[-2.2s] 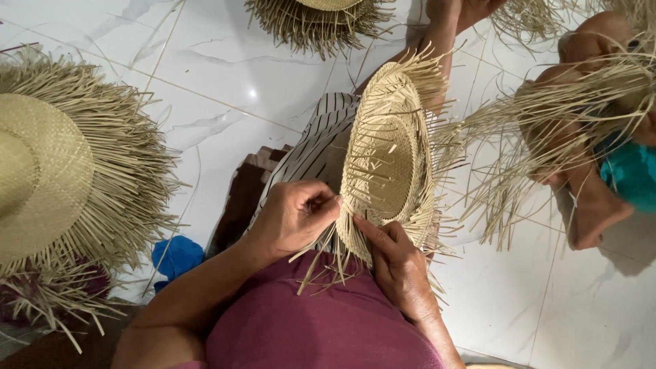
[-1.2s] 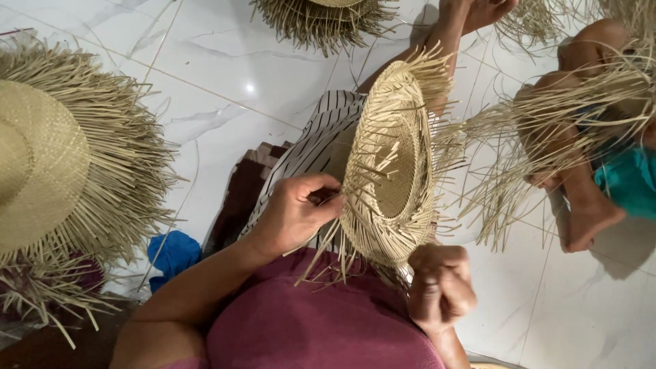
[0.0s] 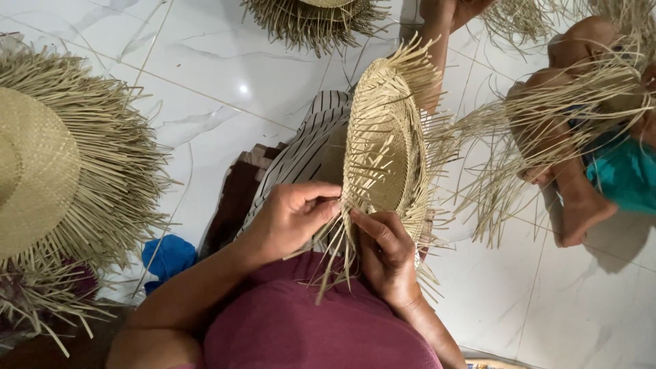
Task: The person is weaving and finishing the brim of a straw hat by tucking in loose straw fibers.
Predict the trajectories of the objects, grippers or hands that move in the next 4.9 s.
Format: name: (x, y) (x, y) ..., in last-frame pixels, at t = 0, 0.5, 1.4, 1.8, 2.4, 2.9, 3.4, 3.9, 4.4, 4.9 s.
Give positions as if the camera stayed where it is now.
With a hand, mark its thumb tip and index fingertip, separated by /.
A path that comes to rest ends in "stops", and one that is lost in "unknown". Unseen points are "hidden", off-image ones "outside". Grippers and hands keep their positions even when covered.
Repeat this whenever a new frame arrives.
left hand: (337, 208)/(346, 194) (328, 212)/(351, 197) (337, 209)/(352, 207) (339, 217)/(345, 206) (339, 205)/(339, 194) (340, 204)/(341, 194) (337, 207)/(337, 187) (361, 207)/(335, 229) (351, 205)/(347, 210) (343, 197)/(340, 200)

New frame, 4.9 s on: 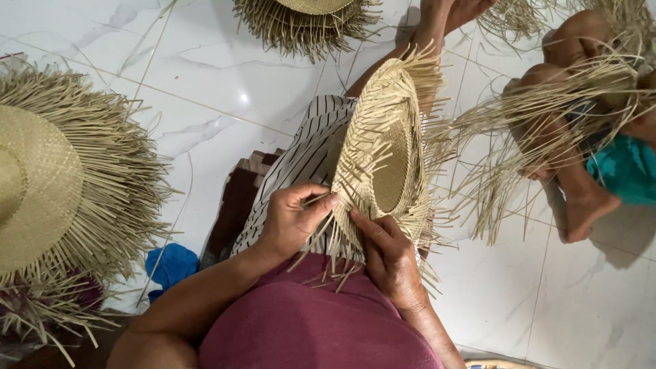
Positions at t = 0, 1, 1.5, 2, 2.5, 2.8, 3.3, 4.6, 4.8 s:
left hand: (339, 199)/(336, 202) (337, 199)/(323, 217) (337, 208)/(332, 218) (337, 202)/(337, 192) (342, 206)/(336, 199) (341, 207)/(344, 200) (324, 209)/(347, 203) (326, 267)/(309, 262) (324, 210)/(339, 219)
right hand: (368, 234)/(352, 214) (363, 239)/(352, 220) (370, 239)/(352, 220) (361, 232)/(350, 216) (363, 228)/(353, 215) (362, 229)/(353, 216) (364, 233)/(350, 219) (358, 222)/(357, 215) (361, 221)/(361, 217)

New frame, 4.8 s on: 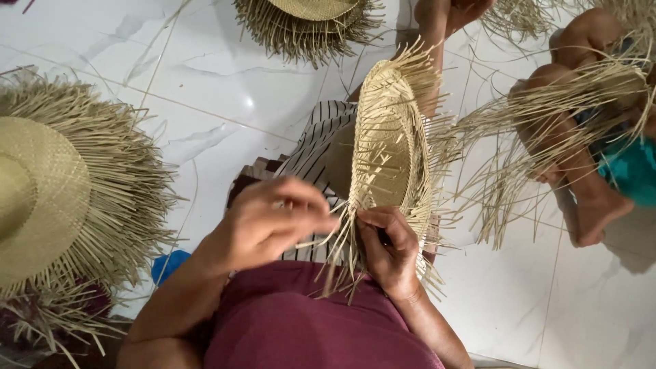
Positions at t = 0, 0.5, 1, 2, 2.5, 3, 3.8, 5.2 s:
partly woven straw hat: (390, 163) (388, 162) (386, 162) (382, 161) (379, 159) (373, 158) stops
left hand: (319, 215)/(334, 224) (331, 216)/(338, 214) (332, 211)/(333, 206) (335, 205)/(328, 183) (347, 210)/(344, 220) (332, 209)/(335, 213) (331, 204)/(325, 208) (333, 208)/(330, 202)
right hand: (360, 224)/(359, 221) (358, 223)/(356, 217) (355, 225)/(353, 219) (351, 221)/(346, 211) (354, 223)/(345, 211) (366, 244)/(356, 228) (365, 247)/(354, 230) (358, 228)/(341, 214)

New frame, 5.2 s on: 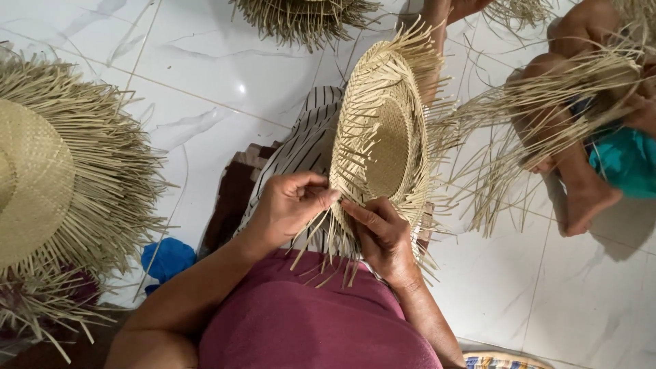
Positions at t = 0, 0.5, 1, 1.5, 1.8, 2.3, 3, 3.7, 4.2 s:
left hand: (336, 197)/(333, 190) (335, 201)/(338, 192) (328, 206)/(343, 200) (330, 205)/(352, 195) (318, 260)/(353, 246) (338, 216)/(348, 216) (333, 198)/(336, 189) stops

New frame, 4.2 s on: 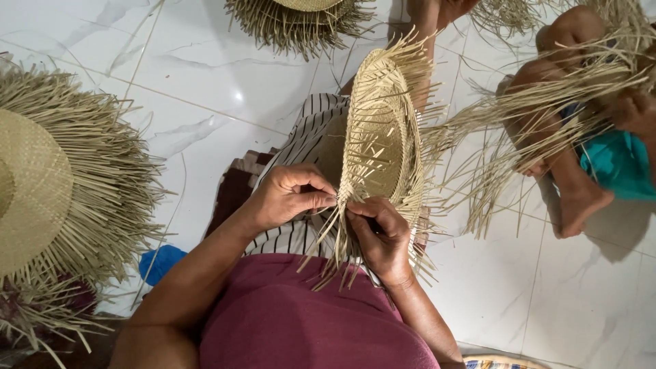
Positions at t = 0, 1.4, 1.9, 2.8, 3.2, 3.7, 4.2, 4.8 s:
partly woven straw hat: (380, 150) (382, 137) (373, 140) (373, 141) stops
left hand: (332, 202)/(332, 191) (334, 183)/(334, 189) (332, 173)/(325, 178) (325, 175)/(321, 174) (325, 174)/(321, 174) (315, 171)/(321, 173) (324, 177)/(322, 179) (317, 180)/(318, 181)
right hand: (349, 214)/(350, 208) (346, 187)/(344, 178) (343, 192)/(331, 177) (359, 212)/(343, 194) stops

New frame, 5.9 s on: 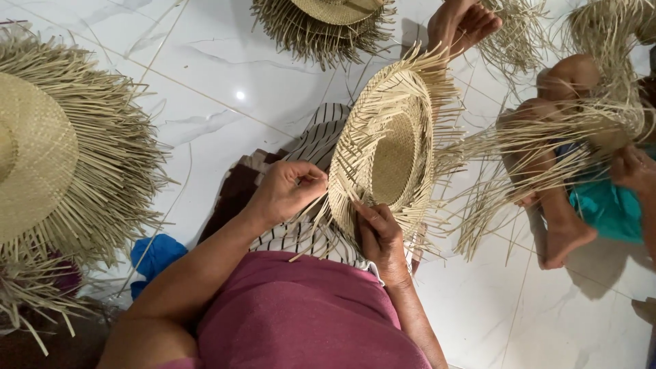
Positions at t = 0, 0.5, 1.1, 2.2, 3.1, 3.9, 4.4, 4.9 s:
left hand: (330, 182)/(325, 191) (327, 179)/(321, 189) (334, 181)/(330, 183) (325, 172)/(318, 180) (323, 164)/(313, 171) (327, 162)/(321, 171) (328, 166)/(326, 171) (320, 158)/(312, 168)

